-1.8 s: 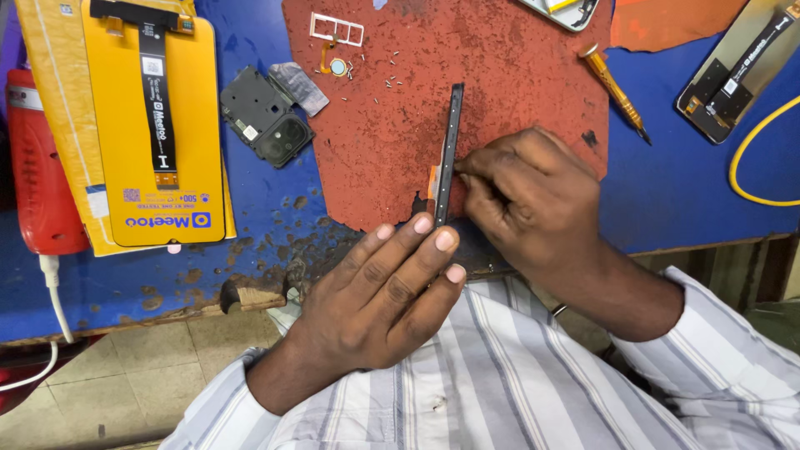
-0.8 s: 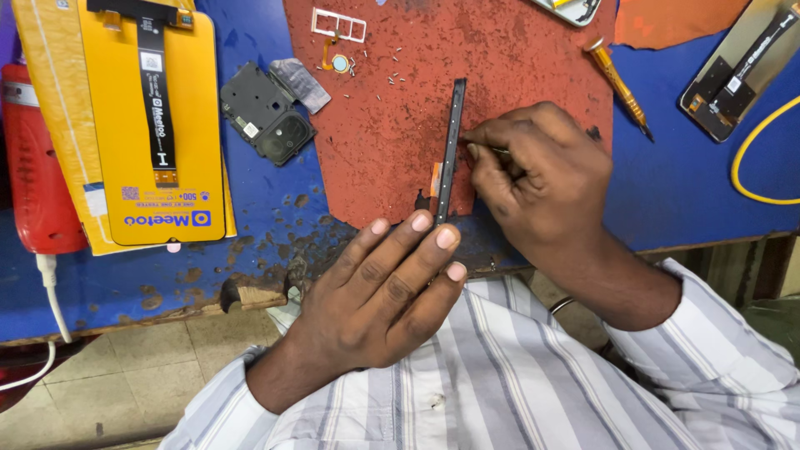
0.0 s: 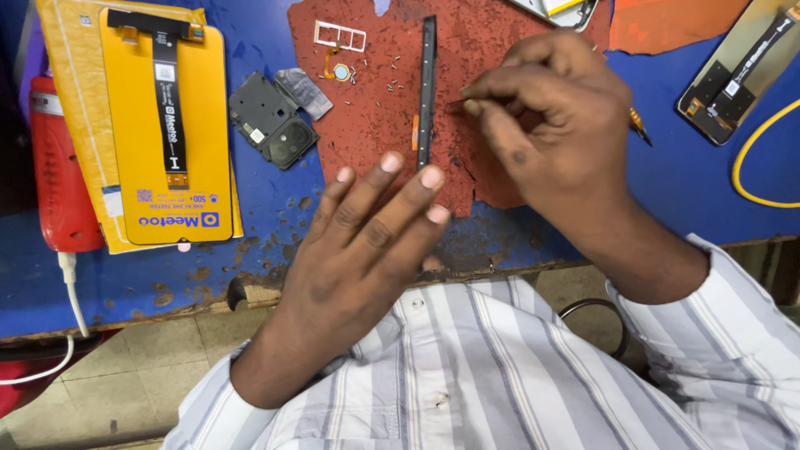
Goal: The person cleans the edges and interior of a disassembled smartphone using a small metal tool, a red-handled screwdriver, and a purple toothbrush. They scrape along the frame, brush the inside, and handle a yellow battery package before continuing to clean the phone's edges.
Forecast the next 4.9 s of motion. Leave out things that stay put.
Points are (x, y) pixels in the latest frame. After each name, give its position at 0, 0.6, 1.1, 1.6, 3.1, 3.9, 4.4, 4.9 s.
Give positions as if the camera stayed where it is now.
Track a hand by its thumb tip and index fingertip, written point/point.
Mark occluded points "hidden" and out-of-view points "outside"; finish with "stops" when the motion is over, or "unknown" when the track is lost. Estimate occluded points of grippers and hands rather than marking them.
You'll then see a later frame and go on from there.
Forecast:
small metal scalpel blade: (475, 101) (456, 121) (458, 104) (454, 132) (456, 104) (463, 112) (461, 114) (459, 131)
right hand: (485, 96)/(474, 85) (454, 120)/(455, 107) (461, 105)/(454, 94) (452, 127)/(448, 114) (454, 109)/(452, 92) (456, 111)/(457, 102) (457, 116)/(456, 106) (453, 126)/(454, 116)

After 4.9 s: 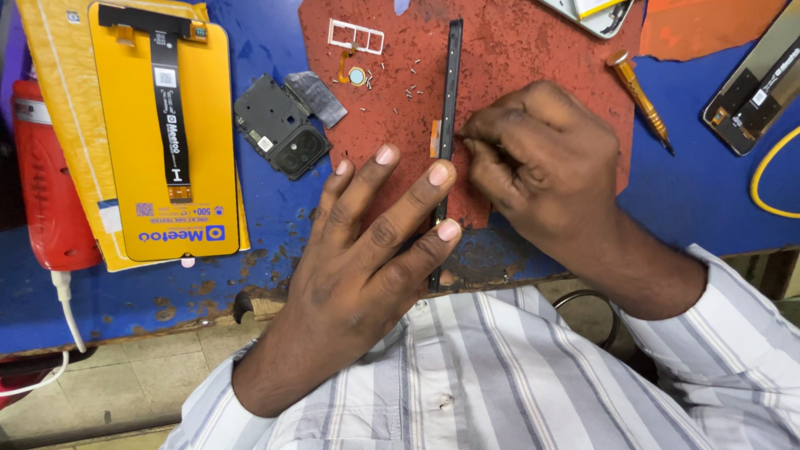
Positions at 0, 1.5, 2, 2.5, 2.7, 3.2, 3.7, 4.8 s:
small metal scalpel blade: (481, 141) (473, 157) (473, 174) (479, 153) (477, 155) (473, 164) (474, 189) (491, 185)
left hand: (449, 275)/(458, 225) (447, 276)/(457, 224) (446, 274)/(455, 222) (446, 271)/(455, 222) (445, 270)/(456, 222) (446, 270)/(454, 223) (432, 255)/(459, 220) (441, 272)/(445, 222)
right hand: (474, 135)/(477, 126) (470, 151)/(471, 139) (473, 176)/(476, 163) (477, 152)/(478, 140) (471, 157)/(473, 144) (469, 161)/(470, 150) (464, 190)/(469, 173) (485, 190)/(480, 174)

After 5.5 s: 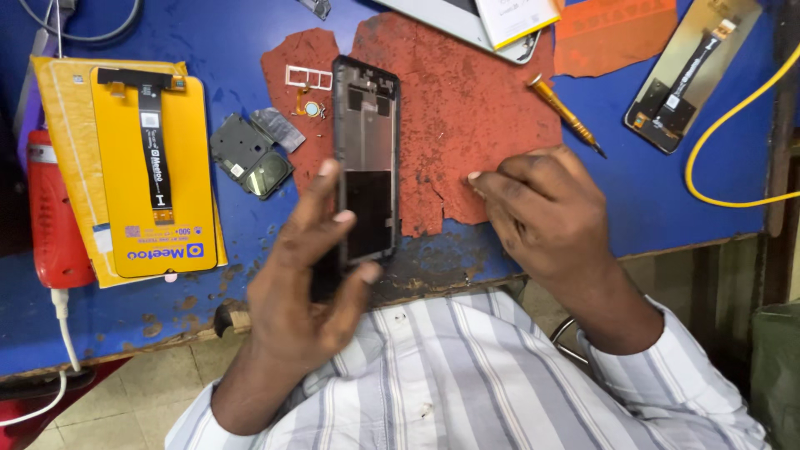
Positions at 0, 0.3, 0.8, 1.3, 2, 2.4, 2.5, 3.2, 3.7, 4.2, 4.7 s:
black smartphone frame: (366, 169) (376, 164) (396, 193) (381, 198) (381, 198) (381, 198) (381, 198) (394, 184) (397, 186) (395, 187) (390, 188)
small metal scalpel blade: (481, 183) (481, 182) (503, 167) (458, 191) (491, 199) stops
red-handled rotary screwdriver tool: (54, 210) (54, 210) (54, 210) (68, 205) (129, 313) (518, 184) (610, 174) (597, 189) (588, 181) (556, 193) (529, 202)
white charging cable: (68, 342) (68, 342) (68, 342) (68, 342) (13, 435) (108, 340) (120, 350) stops
left hand: (375, 257)/(345, 216) (317, 225)/(304, 187) (339, 191)/(335, 161) (93, 260)/outside (161, 369)/(39, 379) (138, 381)/(82, 365) (247, 323)/(195, 296) (353, 253)/(311, 190) (355, 251)/(309, 200) (355, 251)/(304, 191) (352, 257)/(299, 192)
right hand: (481, 188)/(483, 179) (480, 202)/(480, 181) (505, 192)/(501, 180) (437, 217)/(435, 211) (89, 359)/(67, 290) (528, 260)/(477, 137) (585, 224)/(569, 160) (584, 209)/(566, 157) (580, 198)/(561, 154) (545, 209)/(527, 165) (518, 216)/(508, 174)

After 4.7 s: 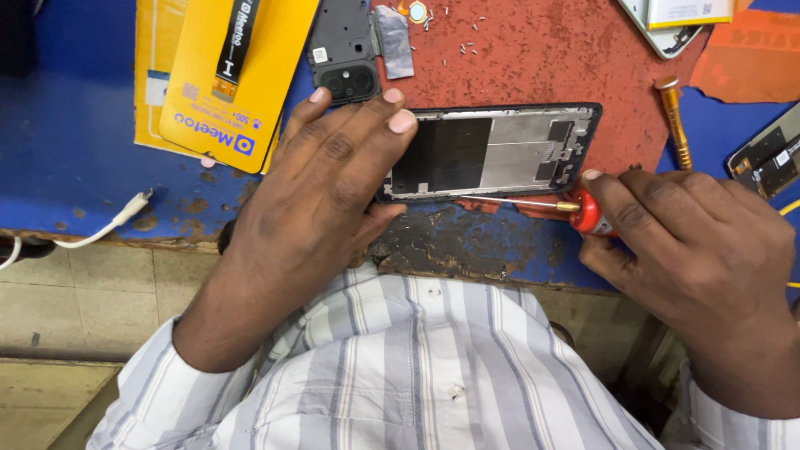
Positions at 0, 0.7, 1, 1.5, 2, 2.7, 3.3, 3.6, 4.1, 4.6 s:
red-handled rotary screwdriver tool: (605, 215) (582, 214) (568, 214) (561, 214) (547, 216) (528, 228) (533, 258) (588, 246) (631, 240) (672, 220)
left hand: (400, 214)/(400, 119) (397, 213)/(403, 122) (396, 215)/(402, 124) (397, 213)/(404, 124) (400, 212)/(404, 119) (402, 213)/(403, 118) (402, 215)/(403, 127) (403, 213)/(404, 137) stops
right hand: (587, 226)/(604, 179) (566, 226)/(578, 176) (557, 229)/(563, 173) (549, 227)/(556, 173) (531, 232)/(543, 176) (509, 239)/(526, 185) (521, 276)/(534, 219) (577, 257)/(589, 203) (624, 252)/(625, 196) (659, 232)/(663, 175)

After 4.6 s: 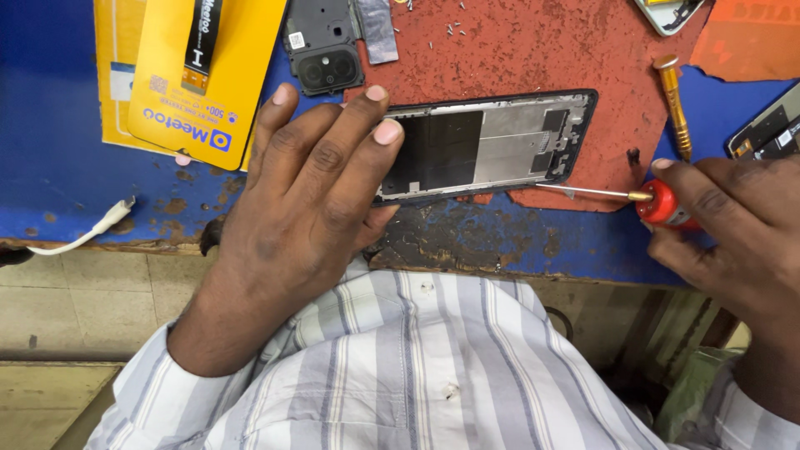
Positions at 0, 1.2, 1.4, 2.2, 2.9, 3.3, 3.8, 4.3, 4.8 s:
black smartphone frame: (479, 146) (486, 154) (485, 154) (469, 152) (366, 115) (378, 103) (368, 108) (190, 83) (168, 83)
red-handled rotary screwdriver tool: (671, 206) (702, 209) (694, 210) (723, 213) (578, 211) (545, 214) (509, 226) (493, 264) (470, 264)
left hand: (390, 206)/(385, 132) (400, 193)/(384, 143) (401, 195)/(385, 144) (396, 214)/(349, 111) outside outside outside outside/(24, 7) outside
right hand: (658, 218)/(662, 159) (696, 219)/(692, 164) (690, 215)/(682, 162) (657, 218)/(702, 161) (551, 222)/(575, 180) (524, 234)/(534, 183) (491, 248)/(497, 191) (468, 271)/(472, 215) (448, 268)/(453, 218)

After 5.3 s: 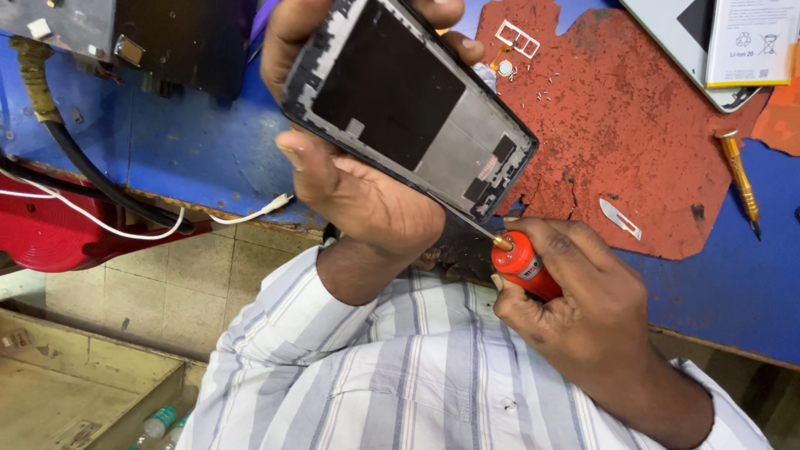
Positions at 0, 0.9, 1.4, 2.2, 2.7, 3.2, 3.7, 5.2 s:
black smartphone frame: (415, 119) (482, 228) (481, 236) (480, 246) (483, 249) (486, 248) (482, 240) (459, 244)
red-handled rotary screwdriver tool: (528, 266) (667, 203) (664, 201) (653, 207) (644, 206) (643, 208) (668, 207) (753, 199)
left hand: (275, 88)/(352, 34) (446, 109)/(552, 125) (452, 109)/(541, 153) (462, 117)/(540, 174) (469, 122)/(546, 176) (468, 120)/(548, 173) (469, 113)/(567, 148) (523, 125)/(555, 178)
right hand: (507, 276)/(517, 223) (657, 202)/(673, 161) (642, 200)/(669, 158) (635, 197)/(655, 160) (628, 202)/(650, 165) (618, 203)/(646, 167) (646, 208)/(677, 163) (740, 200)/(752, 160)

